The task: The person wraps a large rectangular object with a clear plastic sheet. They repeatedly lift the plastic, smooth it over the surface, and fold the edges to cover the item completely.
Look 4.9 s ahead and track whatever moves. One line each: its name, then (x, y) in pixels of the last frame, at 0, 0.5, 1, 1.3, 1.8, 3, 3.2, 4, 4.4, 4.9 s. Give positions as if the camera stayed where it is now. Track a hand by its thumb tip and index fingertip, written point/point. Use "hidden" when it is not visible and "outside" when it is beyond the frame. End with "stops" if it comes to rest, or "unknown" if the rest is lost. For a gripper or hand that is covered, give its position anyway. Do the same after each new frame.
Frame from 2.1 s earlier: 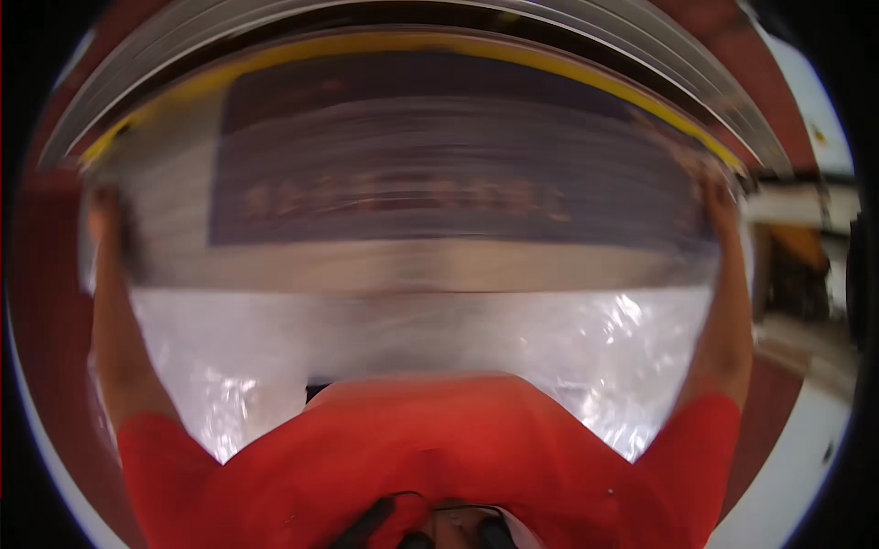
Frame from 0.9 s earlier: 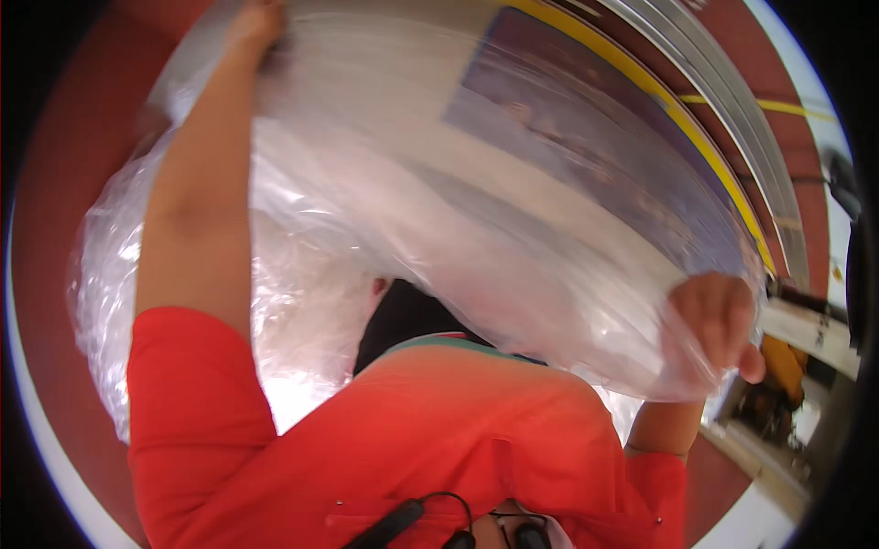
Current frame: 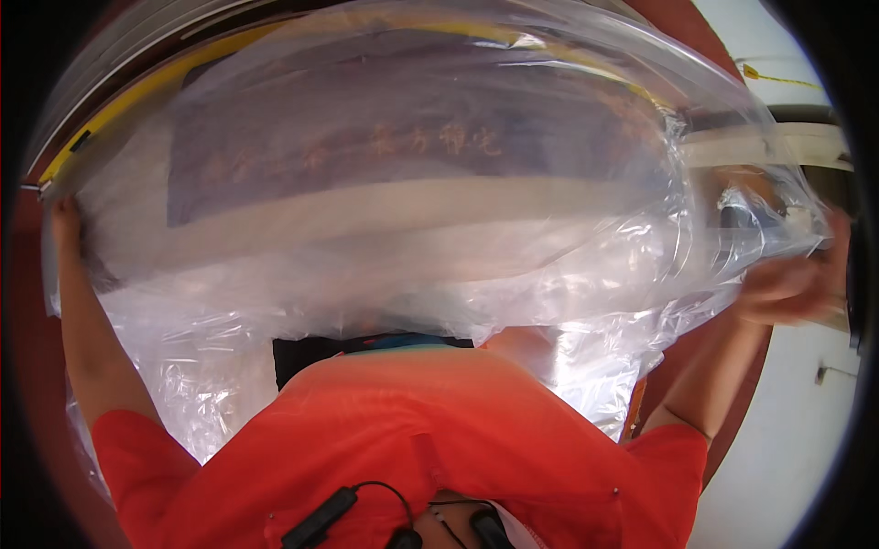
clear plastic sheet: (412, 220) (397, 239) (394, 232) (371, 218) (363, 190) (346, 237) (398, 223) (429, 302) (441, 232) (353, 243)
left hand: (65, 203)/(63, 207) (65, 207)/(62, 213) (34, 258)/(42, 250) (28, 248)/(30, 246) (79, 134)/(78, 156) (54, 200)/(51, 193) (445, 47)/(419, 51) (32, 309)/(29, 316) (77, 156)/(73, 157) (78, 195)/(69, 190)
right hand: (762, 201)/(790, 172) (567, 126)/(583, 92) (574, 88)/(582, 84) (593, 81)/(590, 87) (602, 58)/(605, 71) (499, 61)/(499, 68) (502, 62)/(504, 67) (640, 274)/(636, 266) (697, 200)/(724, 175) (624, 119)/(624, 100)

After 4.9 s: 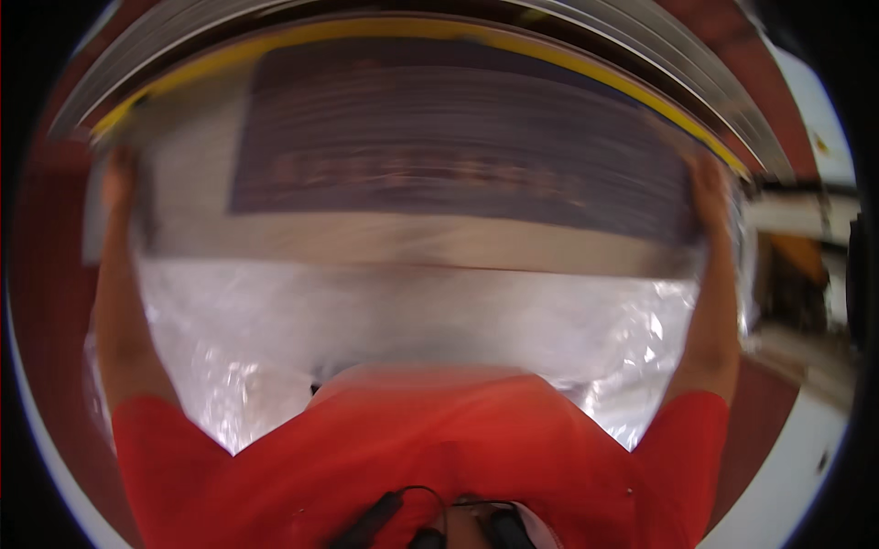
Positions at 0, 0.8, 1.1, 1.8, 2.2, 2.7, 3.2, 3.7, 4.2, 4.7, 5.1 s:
clear plastic sheet: (419, 261) (270, 315) (313, 278) (473, 271) (477, 253) (496, 257) (486, 261) (496, 258) (499, 255) (490, 219) (487, 199)
left hand: (136, 146)/(127, 139) (141, 129)/(137, 135) (140, 133)/(136, 134) (132, 141)/(128, 144) (111, 178)/(108, 186) (113, 170)/(110, 176) (113, 169)/(109, 176) (109, 173)/(106, 181) (105, 180)/(102, 187) (98, 145)/(93, 145) (112, 122)/(107, 118)
right hand: (699, 181)/(702, 162) (231, 321)/(239, 297) (780, 232)/(760, 243) (719, 272)/(730, 262) (677, 207)/(698, 187) (718, 215)/(731, 208) (664, 202)/(699, 178) (688, 194)/(712, 185) (711, 182)/(717, 186) (726, 171)/(724, 180) (721, 143)/(720, 156)

